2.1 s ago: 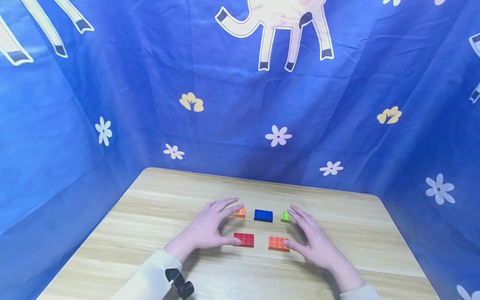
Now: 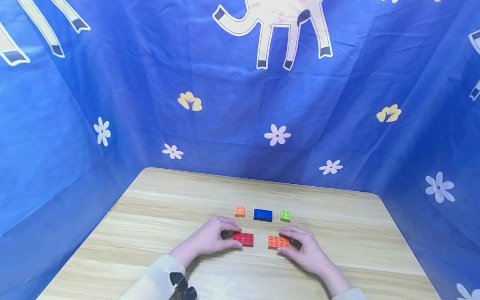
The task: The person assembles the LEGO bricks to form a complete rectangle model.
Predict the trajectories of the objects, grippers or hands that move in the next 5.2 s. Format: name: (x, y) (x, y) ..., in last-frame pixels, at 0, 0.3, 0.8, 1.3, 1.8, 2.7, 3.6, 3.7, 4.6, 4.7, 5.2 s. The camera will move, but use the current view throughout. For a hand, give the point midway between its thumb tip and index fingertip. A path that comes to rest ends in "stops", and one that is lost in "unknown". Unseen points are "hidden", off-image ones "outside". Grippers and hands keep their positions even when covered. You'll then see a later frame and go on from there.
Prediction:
red rectangular LEGO brick: (243, 239) (243, 239) (243, 239) (244, 238) (243, 239) (250, 241) stops
left hand: (230, 240) (230, 241) (230, 241) (230, 240) (229, 241) (237, 243) stops
right hand: (266, 243) (266, 243) (266, 244) (266, 243) (267, 245) (262, 245) (259, 245) (259, 245) (261, 239) (261, 237) (257, 225)

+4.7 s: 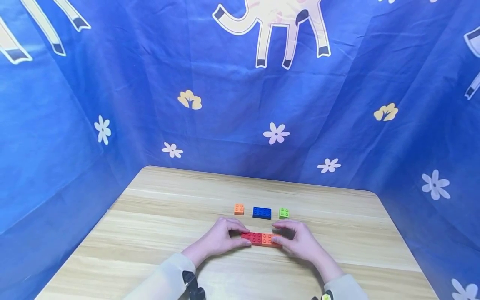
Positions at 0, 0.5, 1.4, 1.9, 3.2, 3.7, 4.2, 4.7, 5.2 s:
blue rectangular LEGO brick: (262, 212) (262, 212) (262, 212) (262, 213) (265, 211) (266, 215) (265, 224) (263, 231) (262, 235)
right hand: (260, 234) (256, 222) (251, 212) (251, 214) (251, 214) (253, 216) (251, 227) (250, 235) (249, 239)

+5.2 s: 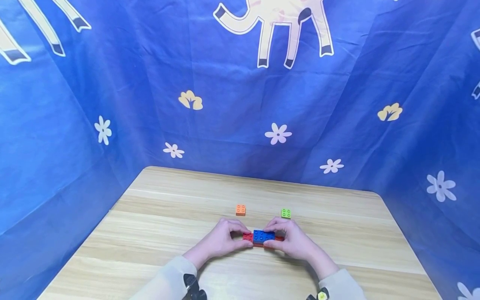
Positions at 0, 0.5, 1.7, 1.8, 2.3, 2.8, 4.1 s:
right hand: (250, 240) (251, 240) (255, 240) (254, 240) (254, 240) (255, 240) (273, 218)

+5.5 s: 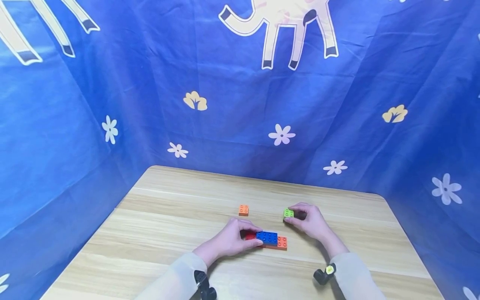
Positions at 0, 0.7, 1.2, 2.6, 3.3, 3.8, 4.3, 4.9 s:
lime green square LEGO brick: (289, 214) (287, 220) (286, 227) (284, 238) stops
left hand: (251, 239) (251, 238) (251, 239) (251, 239) (251, 238) (251, 238) (251, 237) (246, 223)
right hand: (274, 216) (271, 220) (271, 228) (268, 240) stops

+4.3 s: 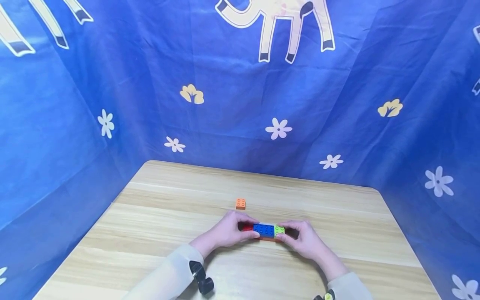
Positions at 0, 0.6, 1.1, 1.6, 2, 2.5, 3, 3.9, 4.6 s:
orange square LEGO brick: (241, 203) (241, 203) (241, 203) (241, 203) (241, 203) (240, 205) (242, 212) (248, 228) (249, 229)
left hand: (247, 231) (243, 217) (235, 201) (231, 203) (229, 204) (229, 207) (232, 215) (238, 229) (238, 231)

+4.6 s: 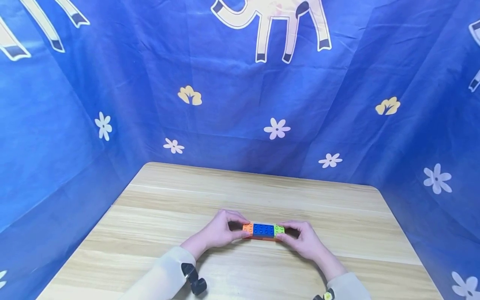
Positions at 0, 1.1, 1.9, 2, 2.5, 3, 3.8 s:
red rectangular LEGO brick: (254, 238) (254, 238) (252, 236) (252, 235) (252, 234) (253, 230) (254, 224)
orange rectangular LEGO brick: (270, 238) (270, 239) (272, 237) (272, 236) (273, 235) (273, 232) (272, 225)
blue rectangular LEGO brick: (264, 230) (263, 231) (263, 227) (263, 226) (264, 225) (263, 222) (263, 217)
lime green square LEGO brick: (280, 230) (279, 231) (279, 228) (279, 227) (279, 226) (278, 224) (278, 219)
orange square LEGO brick: (248, 229) (248, 229) (248, 226) (248, 225) (248, 223) (248, 222) (249, 216)
left hand: (238, 231) (237, 231) (237, 225) (237, 225) (237, 223) (237, 227) (237, 221)

